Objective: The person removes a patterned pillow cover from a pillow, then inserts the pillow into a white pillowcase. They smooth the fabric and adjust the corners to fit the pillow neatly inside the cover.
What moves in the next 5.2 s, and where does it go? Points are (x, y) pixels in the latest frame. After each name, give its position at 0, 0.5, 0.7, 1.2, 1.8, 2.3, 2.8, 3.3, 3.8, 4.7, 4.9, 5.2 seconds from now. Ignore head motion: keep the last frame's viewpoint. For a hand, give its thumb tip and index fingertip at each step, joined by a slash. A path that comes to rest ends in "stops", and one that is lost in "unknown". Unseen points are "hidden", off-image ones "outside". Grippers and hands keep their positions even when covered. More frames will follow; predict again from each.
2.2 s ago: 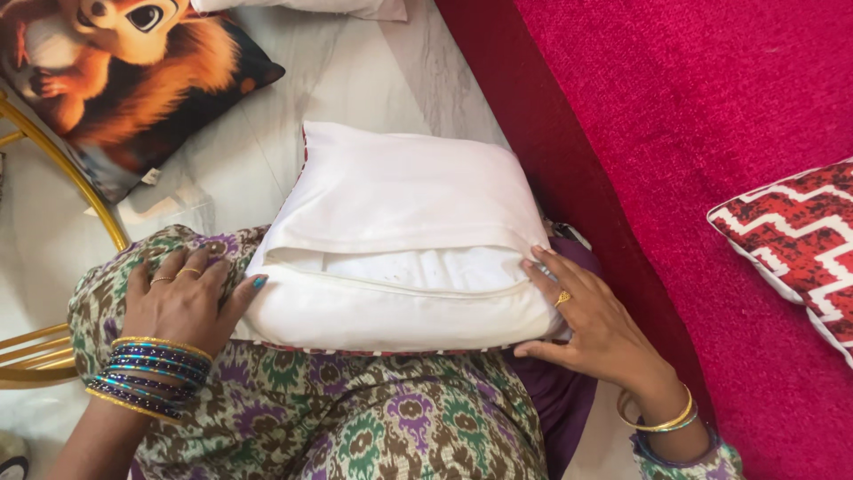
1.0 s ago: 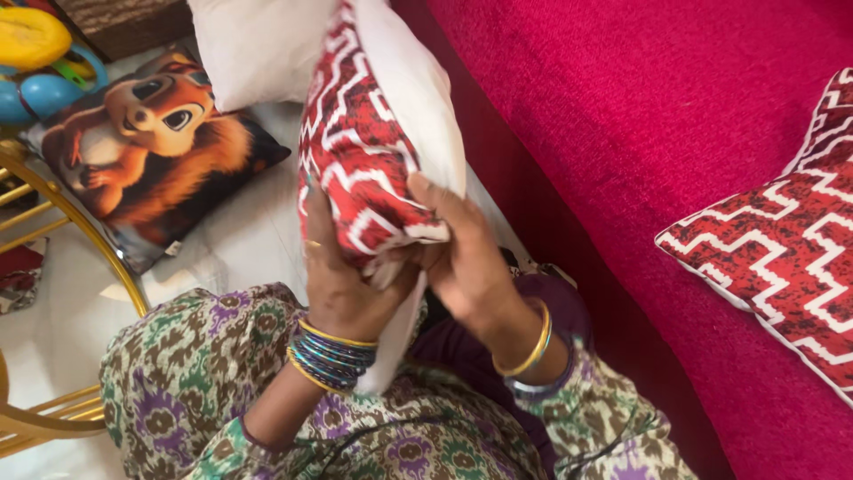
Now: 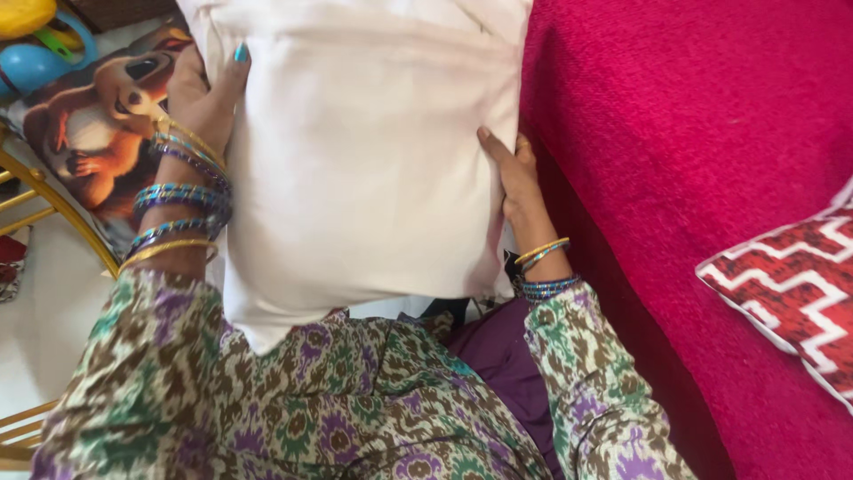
cushion in red patterned cover with white back: (367, 147) (380, 131) (383, 140) (384, 138) (360, 159) (364, 162) (370, 176) (374, 130) (394, 136) (343, 112) (372, 117) (358, 127)
left hand: (242, 54)/(231, 38) (305, 188)/(275, 182) (304, 192)/(276, 189) (298, 201)/(277, 204) (242, 224)/(220, 223) (314, 157)/(256, 130) (283, 174)/(271, 199) (245, 136)/(246, 144) (159, 80)/(179, 56) (150, 11)/(159, 31) (156, 3)/(167, 31) (168, 4)/(178, 44)
right hand: (482, 131)/(491, 128) (438, 229)/(465, 166) (468, 243)/(494, 183) (494, 216)/(492, 210) (506, 236)/(503, 230) (388, 164)/(400, 140) (439, 186)/(471, 180) (489, 155)/(501, 140) (632, 100)/(618, 74) (565, 83)/(569, 80) (577, 42)/(615, 21) (576, 110)/(545, 108)

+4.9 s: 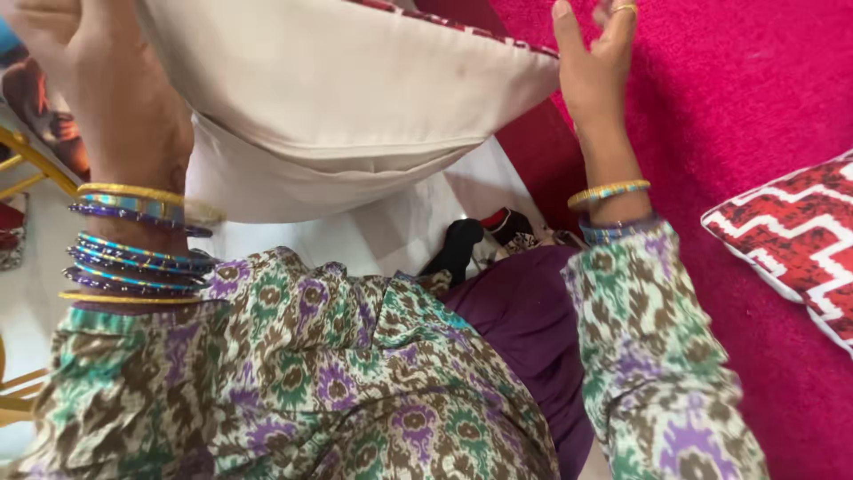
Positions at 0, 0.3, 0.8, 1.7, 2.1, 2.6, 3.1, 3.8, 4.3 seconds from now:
cushion in red patterned cover with white back: (340, 104) (325, 117) (327, 93) (360, 128) (351, 135) (360, 136) (357, 145) (359, 147) (361, 150)
left hand: outside/(90, 19) outside/(100, 35) (48, 1)/(55, 5) (59, 17)/(63, 20) unknown
right hand: (561, 5)/outside (564, 82)/(530, 81) outside unknown

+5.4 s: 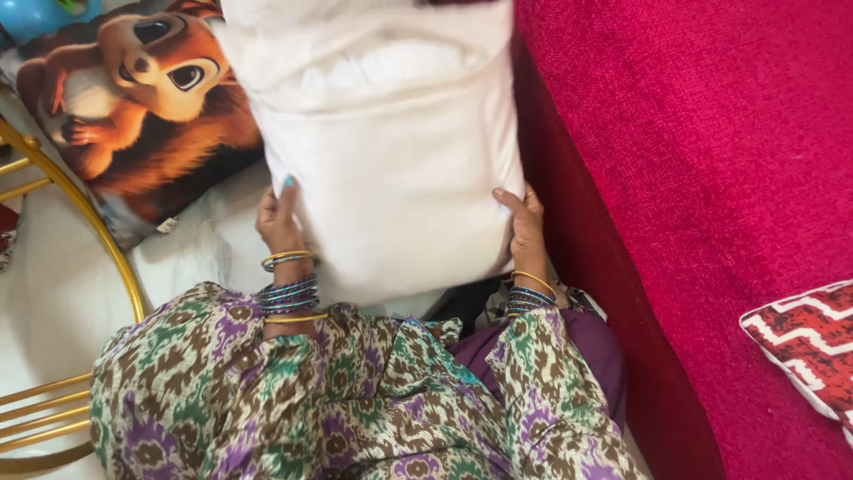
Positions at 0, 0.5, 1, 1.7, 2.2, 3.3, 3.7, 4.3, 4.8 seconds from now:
cushion in red patterned cover with white back: (386, 144) (410, 180) (408, 177) (400, 177) (401, 167) (399, 164) (403, 162) (407, 162) (410, 165)
left hand: (289, 182)/(286, 181) (262, 181)/(254, 154) (248, 175)/(244, 148) (237, 175)/(242, 147) (236, 186)/(244, 160) (266, 183)/(264, 147) (269, 186)/(268, 151) (279, 186)/(272, 150) (272, 191)/(271, 152)
right hand: (498, 191)/(507, 176) (567, 185)/(568, 163) (557, 176)/(585, 152) (571, 199)/(580, 153) (519, 197)/(557, 169) (297, 226)/(285, 203) (291, 219)/(290, 197) (286, 221)/(287, 210) (285, 222)/(284, 210)

